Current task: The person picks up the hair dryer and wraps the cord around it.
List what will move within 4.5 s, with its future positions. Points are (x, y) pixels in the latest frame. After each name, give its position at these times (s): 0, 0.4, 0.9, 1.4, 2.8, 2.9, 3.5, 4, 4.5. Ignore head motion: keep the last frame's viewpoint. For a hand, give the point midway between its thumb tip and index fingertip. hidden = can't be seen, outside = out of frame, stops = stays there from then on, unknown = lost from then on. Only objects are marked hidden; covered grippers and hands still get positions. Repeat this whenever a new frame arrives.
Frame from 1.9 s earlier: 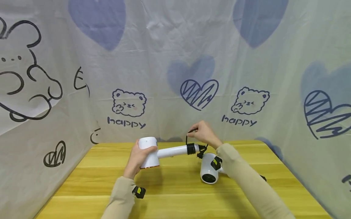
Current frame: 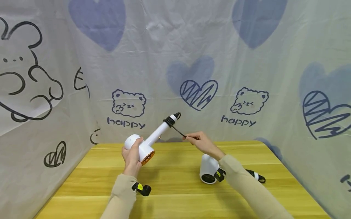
white hair dryer with orange ring and black cord: (151, 139) (151, 140) (161, 142) (170, 152) (164, 144) (163, 144) (164, 145) (171, 153) (171, 162)
left hand: (137, 138) (137, 138) (151, 140) (159, 143) (150, 137) (149, 137) (151, 139) (160, 144) (163, 146)
right hand: (182, 137) (182, 139) (194, 141) (198, 137) (188, 133) (188, 135) (191, 149) (194, 149) (188, 153)

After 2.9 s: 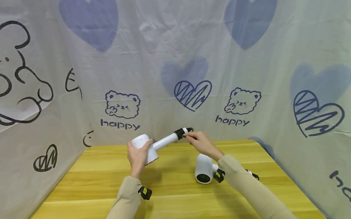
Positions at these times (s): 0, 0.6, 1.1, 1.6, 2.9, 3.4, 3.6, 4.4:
white hair dryer with orange ring and black cord: (158, 145) (158, 146) (166, 154) (166, 163) (156, 163) (154, 174) stops
left hand: (143, 138) (146, 141) (155, 145) (158, 147) (147, 148) (145, 158) (146, 159) (147, 153)
right hand: (183, 135) (186, 149) (189, 150) (183, 153) (171, 156) (170, 169) (170, 170) (170, 164)

